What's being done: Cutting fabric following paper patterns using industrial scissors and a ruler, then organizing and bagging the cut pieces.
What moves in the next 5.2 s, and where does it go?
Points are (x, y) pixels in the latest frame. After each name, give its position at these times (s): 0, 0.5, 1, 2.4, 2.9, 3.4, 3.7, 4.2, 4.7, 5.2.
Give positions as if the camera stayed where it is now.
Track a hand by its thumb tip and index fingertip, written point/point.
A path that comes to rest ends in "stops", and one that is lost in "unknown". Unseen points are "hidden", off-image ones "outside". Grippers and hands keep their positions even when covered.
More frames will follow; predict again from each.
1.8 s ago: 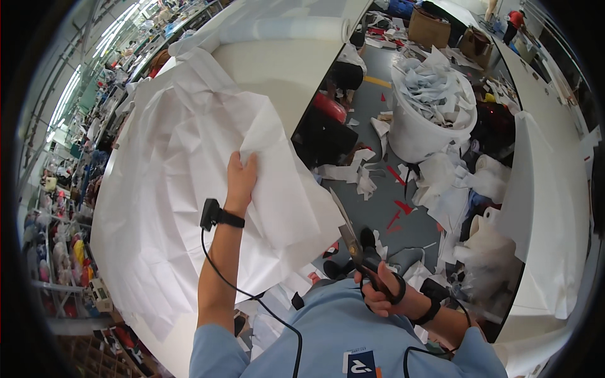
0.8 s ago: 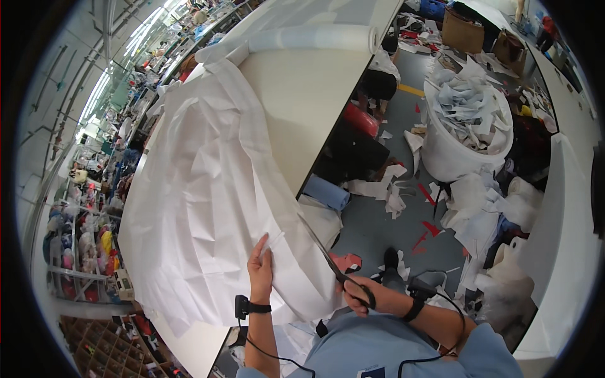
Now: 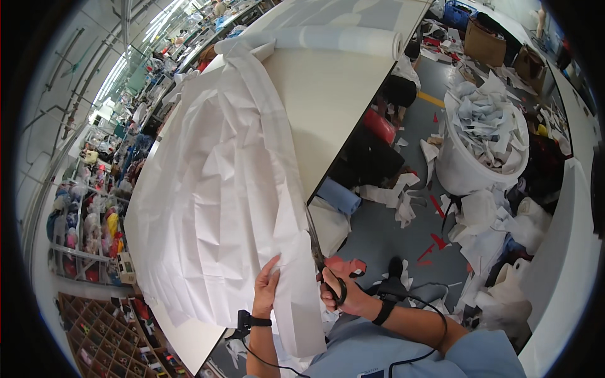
large black-handled scissors: (320, 259) (305, 239) (302, 238) (309, 245) (313, 223) (318, 191) (319, 182) (319, 176) (323, 177) (331, 189)
large creased white paper sheet: (219, 203) (220, 195) (221, 196) (230, 193) (234, 191) (233, 182) (234, 176) (236, 163) (243, 157) (242, 158)
left hand: (280, 273)/(280, 259) (275, 294)/(275, 280) (275, 315)/(275, 302) (293, 260)/(295, 270) (296, 269)/(295, 280) (291, 286)/(290, 298) (288, 297)/(290, 301) (278, 291)/(280, 295) (282, 302)/(283, 310) (294, 252)/(290, 246)
right hand: (326, 266)/(319, 283) (313, 238)/(301, 257) (308, 236)/(299, 254) (311, 253)/(304, 263) (316, 227)/(306, 239) (316, 198)/(312, 211) (321, 185)/(314, 202) (329, 178)/(317, 196) (326, 179)/(316, 192) (334, 191)/(325, 205)

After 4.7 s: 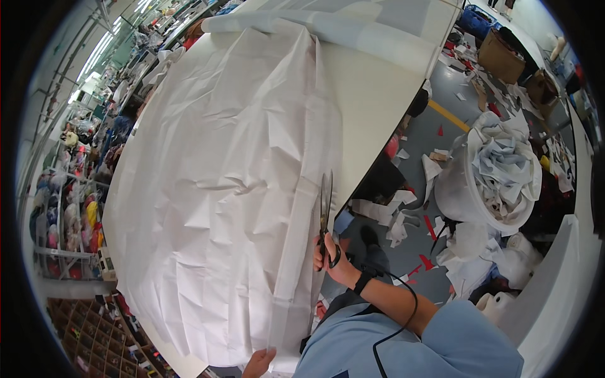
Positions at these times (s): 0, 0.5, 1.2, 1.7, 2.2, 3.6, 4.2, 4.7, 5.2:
large black-handled scissors: (323, 229) (332, 247) (336, 249) (327, 241) (328, 201) (342, 145) (342, 146) (402, 118) (379, 77)
large creased white paper sheet: (225, 198) (224, 200) (234, 188) (234, 184) (230, 179) (235, 150) (221, 139) stops
left hand: (275, 349)/(274, 351) (287, 303)/(281, 293) (308, 180)/(307, 188) (306, 177)/(305, 190) (306, 182)/(304, 196) (306, 204)/(304, 218) (310, 226)/(306, 230) (282, 197)/(282, 197) (253, 193)/(237, 188)
right hand: (328, 234)/(314, 244) (337, 251)/(323, 263) (337, 262)/(325, 270) (319, 256)/(316, 255) (319, 220)/(316, 223) (337, 161)/(326, 171) (350, 164)/(341, 177) (402, 141)/(408, 144) (389, 102)/(393, 88)

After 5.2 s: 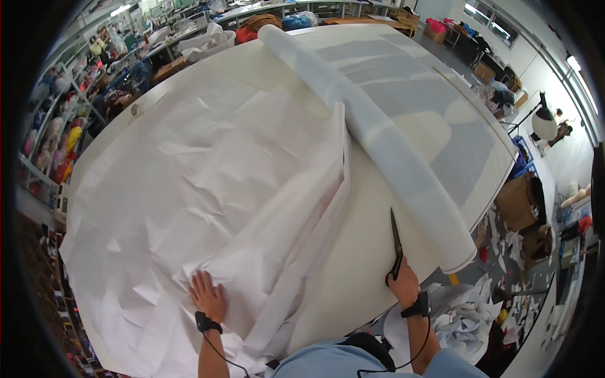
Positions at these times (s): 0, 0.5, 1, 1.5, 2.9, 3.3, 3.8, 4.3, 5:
large black-handled scissors: (398, 250) (397, 250) (397, 250) (397, 250) (271, 352) (244, 337) (242, 307) (253, 268) (247, 195)
large creased white paper sheet: (199, 222) (191, 206) (192, 209) (148, 229) (136, 278) (134, 268) (127, 259) (126, 255) (119, 237)
long white paper pattern strip: hidden hidden hidden (241, 220) (218, 241) (219, 234) (218, 228) (227, 224) (232, 211)
left hand: (217, 289)/(203, 274) (196, 298)/(185, 282) (221, 279)/(218, 259) (236, 240)/(243, 225) (212, 211)/(184, 184) (216, 204)/(192, 180) (210, 219)/(204, 193) (221, 235)/(219, 210) (234, 256)/(235, 232)
right hand: (390, 275)/(403, 259) (316, 188)/(336, 181) (354, 217)/(358, 203) (356, 248)/(363, 232) (301, 357)/(295, 370) (249, 351)/(249, 355) (243, 326)/(244, 331) (253, 288)/(256, 297) (246, 217)/(250, 232)

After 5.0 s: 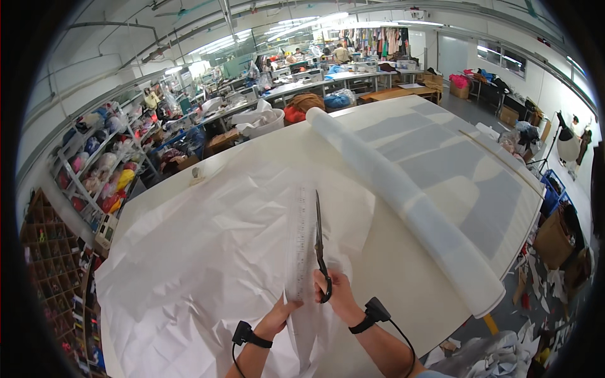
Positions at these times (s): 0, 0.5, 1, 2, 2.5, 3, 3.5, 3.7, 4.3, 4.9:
large black-handled scissors: (320, 255) (325, 221) (444, 277) hidden hidden hidden hidden hidden hidden hidden
large creased white paper sheet: (203, 274) (213, 275) (198, 311) stops
long white paper pattern strip: (302, 269) (306, 281) (241, 298) (305, 332) outside hidden hidden hidden hidden hidden
left hand: (302, 304)/(302, 286) (301, 318)/(300, 297) (233, 322)/(248, 297) (260, 314)/(281, 280) outside unknown
right hand: (317, 272)/(318, 284) (324, 236)/(323, 252) (432, 303)/(437, 308) (317, 375)/(302, 339) (229, 342)/(222, 321) outside outside outside unknown

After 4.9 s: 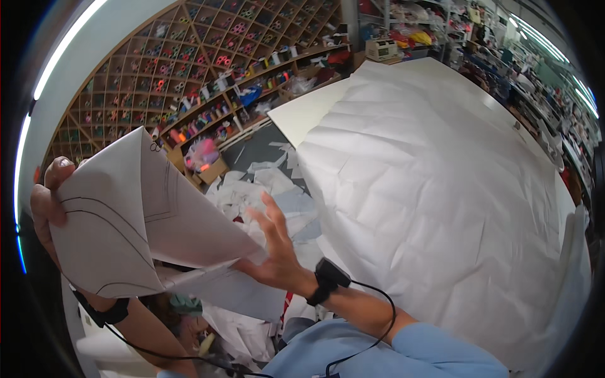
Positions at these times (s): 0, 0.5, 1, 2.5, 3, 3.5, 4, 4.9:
large creased white paper sheet: (430, 194) (430, 194) (430, 194) (529, 166) (530, 167) (489, 130) stops
long white paper pattern strip: (156, 222) (242, 123) (221, 174) (249, 163) (305, 128) (334, 118) (324, 149) (319, 125)
bundle of white paper pattern pieces: hidden hidden hidden (396, 148) (396, 148) (396, 148) (390, 144) (452, 101)
left hand: (55, 205)/(62, 215) (179, 81)/(195, 62) (214, 187)/(214, 189) (242, 157)/(237, 156) (294, 105)/(294, 95) (316, 84)/(316, 86) (313, 129)/(297, 123) (365, 129)/(370, 129)
right hand: (238, 249)/(246, 216) (261, 225)/(260, 220) (306, 179)/(320, 154) unknown

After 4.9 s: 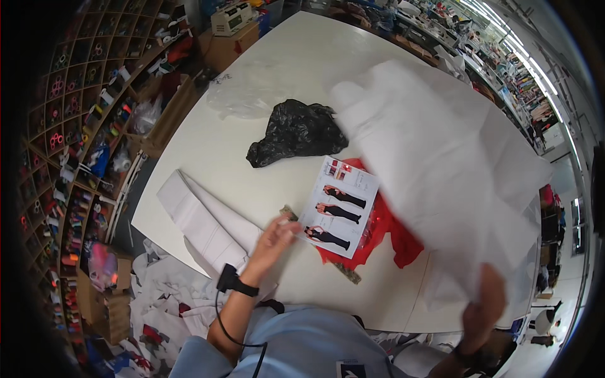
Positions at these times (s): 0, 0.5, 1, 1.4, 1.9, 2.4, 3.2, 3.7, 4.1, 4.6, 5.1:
bundle of white paper pattern pieces: (435, 170) (346, 237) (327, 242) (301, 247) (304, 240) (305, 216) (276, 222) (281, 223) (288, 216) (332, 207) (358, 262)
left hand: (288, 232)/(286, 212) (313, 244)/(309, 236) (302, 237)/(289, 216) (293, 269)/(264, 259) (310, 259)/(306, 252) (286, 249)/(288, 231) (328, 199)/(346, 238) (326, 200)/(355, 228) (321, 223)/(348, 212) (337, 248)/(327, 223) (315, 275)/(329, 264)
right hand: (481, 298)/(484, 271) (366, 329)/(380, 302) (352, 292)/(346, 284) (358, 255)/(356, 255) (342, 251)/(356, 226) (365, 263)/(359, 239) (328, 287)/(334, 287) (327, 259)/(337, 258) (335, 253)/(350, 235) (355, 256)/(359, 244) (364, 213)/(363, 197)

